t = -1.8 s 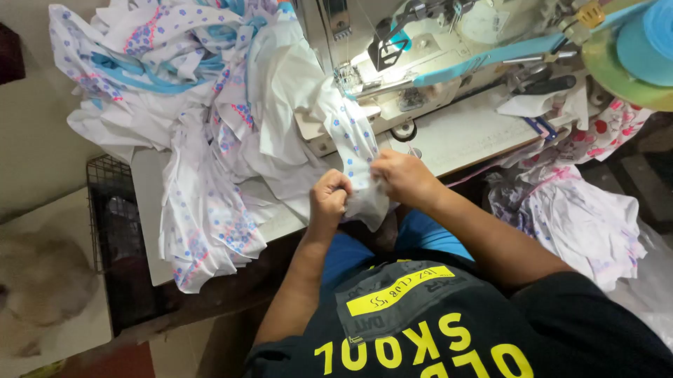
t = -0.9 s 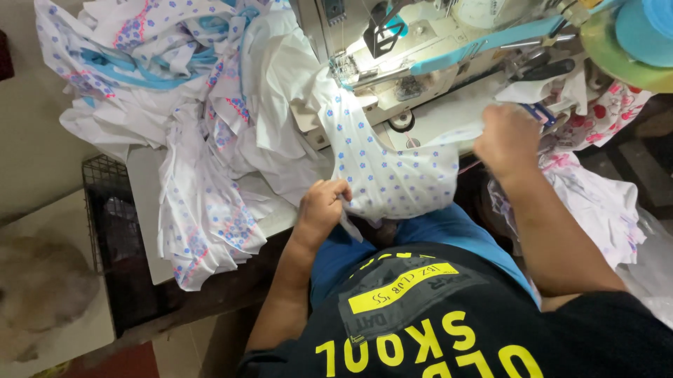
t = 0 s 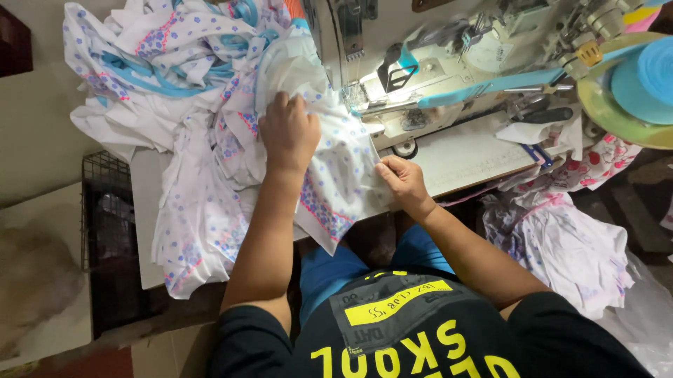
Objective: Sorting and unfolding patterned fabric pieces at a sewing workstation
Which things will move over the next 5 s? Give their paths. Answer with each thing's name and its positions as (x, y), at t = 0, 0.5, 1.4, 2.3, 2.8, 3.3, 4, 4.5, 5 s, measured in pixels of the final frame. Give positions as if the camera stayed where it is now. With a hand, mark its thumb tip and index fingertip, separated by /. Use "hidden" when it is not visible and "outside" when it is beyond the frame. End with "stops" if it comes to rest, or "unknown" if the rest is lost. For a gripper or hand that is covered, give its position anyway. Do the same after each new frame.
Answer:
white floral garment with blue trim: (326, 152) (310, 111) (292, 115) (260, 194) (312, 172) (319, 159) (329, 150) (336, 156) (334, 156)
left hand: (306, 117)/(302, 111) (354, 144)/(341, 130) (288, 152)/(288, 151) (327, 217)/(343, 210) (337, 162)/(345, 139) (339, 148)/(337, 128) (370, 187)/(364, 181) (347, 145)/(336, 118) (311, 106)/(316, 80)
right hand: (378, 164)/(376, 172) (374, 164)/(371, 144) (372, 156)/(361, 142) (257, 183)/(243, 166) (338, 189)/(344, 192) (404, 180)/(402, 184) (386, 169)/(390, 176) (378, 178)/(380, 182) (372, 167)/(369, 168)

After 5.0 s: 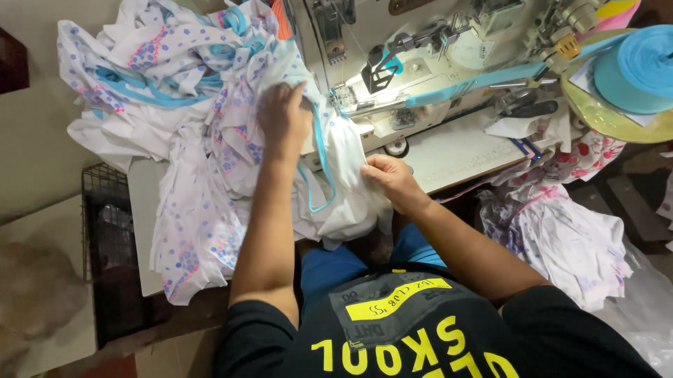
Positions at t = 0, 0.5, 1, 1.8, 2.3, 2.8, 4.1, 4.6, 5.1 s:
white floral garment with blue trim: (326, 158) (321, 166) (312, 164) (278, 130) (259, 122) (242, 116) stops
white floral garment with blue trim: hidden hidden hidden hidden (193, 206) (200, 283) (328, 185) (343, 192) (327, 168)
left hand: (301, 109)/(305, 84) (321, 209)/(310, 202) (299, 191)/(310, 170) (257, 129)/(251, 104) (152, 190)/(145, 186) (96, 314)/(82, 295) (308, 109)/(311, 95) (349, 139)/(345, 119) (308, 196)/(309, 180)
right hand: (364, 167)/(361, 168) (365, 182)/(374, 176) (371, 172)/(366, 154) (307, 192)/(296, 169) (252, 189)/(242, 150) (222, 193)/(207, 171) (369, 189)/(369, 193) (386, 197)/(389, 203) (385, 187)/(391, 195)

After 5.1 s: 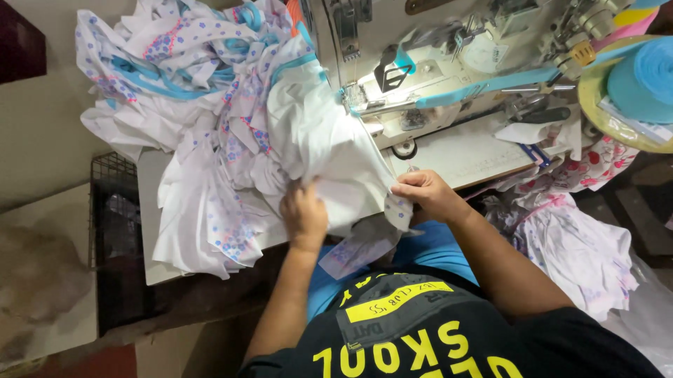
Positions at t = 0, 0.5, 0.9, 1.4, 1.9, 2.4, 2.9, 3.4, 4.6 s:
white floral garment with blue trim: (336, 168) (336, 138) (333, 133) (351, 175) (338, 156) (324, 123) (312, 108) (293, 76) (264, 177)
left hand: (316, 196)/(318, 179) (310, 107)/(284, 87) (303, 130)/(303, 116) (305, 210)/(312, 210) (322, 215)/(327, 195) (313, 103)/(300, 85) (348, 143)/(337, 120) (310, 88)/(311, 80) (311, 228)/(313, 204)
right hand: (393, 190)/(399, 198) (378, 178)/(383, 188) (360, 157)/(360, 154) (474, 169)/(466, 158) (373, 158)/(373, 165) (369, 149)/(367, 158) (373, 164)/(374, 137) (359, 140)/(351, 126) (278, 179)/(275, 169)

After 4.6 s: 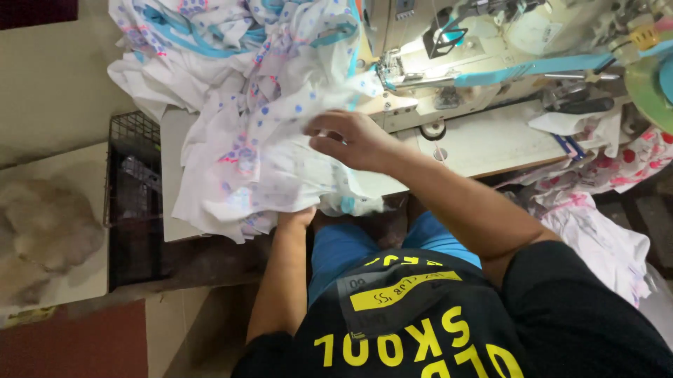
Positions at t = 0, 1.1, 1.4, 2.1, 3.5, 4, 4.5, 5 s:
white floral garment with blue trim: (289, 142) (346, 123) (349, 126) (355, 128) (363, 120) (356, 115) (359, 122) (360, 121)
left hand: (329, 201)/(333, 176) (376, 124)/(375, 94) (391, 116)/(388, 88) (378, 114)/(376, 84) (360, 88)/(364, 60) (373, 173)/(376, 154) (360, 171)/(368, 170) (349, 170)/(360, 170)
right hand: (308, 142)/(304, 133) (396, 158)/(386, 143) (420, 155)/(417, 157) (433, 148)/(433, 149) (394, 156)/(395, 158) (403, 153)/(402, 152) (415, 143)/(412, 128) (386, 126)/(392, 120)

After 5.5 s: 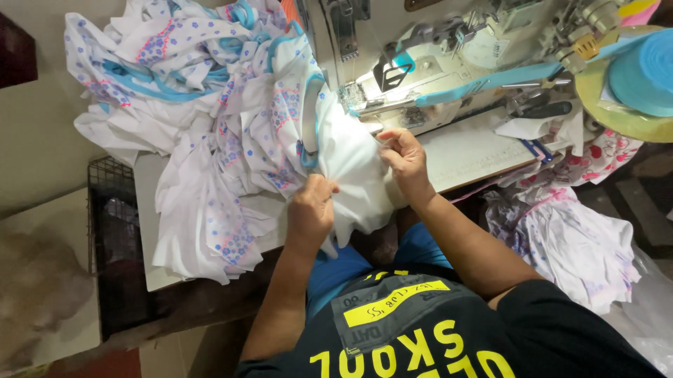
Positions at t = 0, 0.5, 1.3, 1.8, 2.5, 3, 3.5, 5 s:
white floral garment with blue trim: (331, 147) (295, 128) (170, 98) (201, 95) stops
white floral garment with blue trim: hidden hidden hidden (217, 216) (243, 316) (299, 222) (331, 192) (329, 127)
left hand: (326, 197)/(337, 195) (277, 122)/(287, 120) (146, 74)/(144, 67) (188, 183)/(189, 188) outside/(201, 361) (182, 162)/(176, 148) (329, 132)/(339, 125) (312, 150)/(293, 131)
right hand: (382, 151)/(380, 137) (360, 133)/(357, 138) (383, 171)/(372, 166) (380, 171)/(370, 168) (270, 282)/(244, 281) (362, 203)/(342, 195) (367, 170)/(366, 173) (355, 151)/(356, 156)

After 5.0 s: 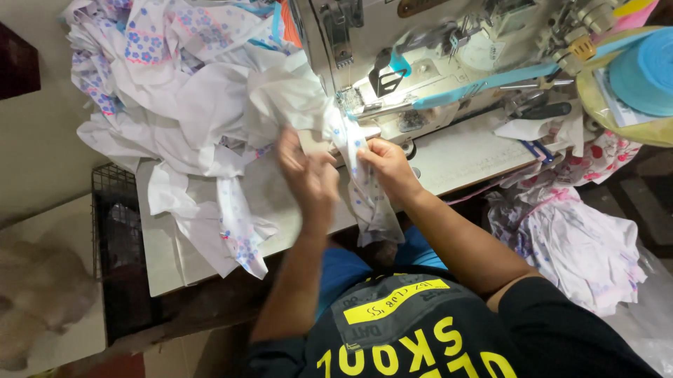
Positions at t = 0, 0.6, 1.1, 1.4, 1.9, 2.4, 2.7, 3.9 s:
white floral garment with blue trim: (331, 131) (340, 159) (359, 170) (345, 149) (327, 155) (301, 100) (295, 87) (350, 176)
left hand: (315, 155)/(296, 135) (331, 215)/(340, 216) (338, 213)/(347, 209) (345, 221)/(356, 209) (314, 151)/(310, 134) (335, 127)/(332, 116) (320, 116)/(321, 93) (355, 271)/(353, 262)
right hand: (358, 155)/(358, 160) (437, 156)/(428, 152) (475, 158)/(468, 152) (368, 163)/(370, 171) (376, 168)/(376, 178) (368, 164)/(365, 144) (362, 147)/(355, 139) (448, 181)/(459, 178)

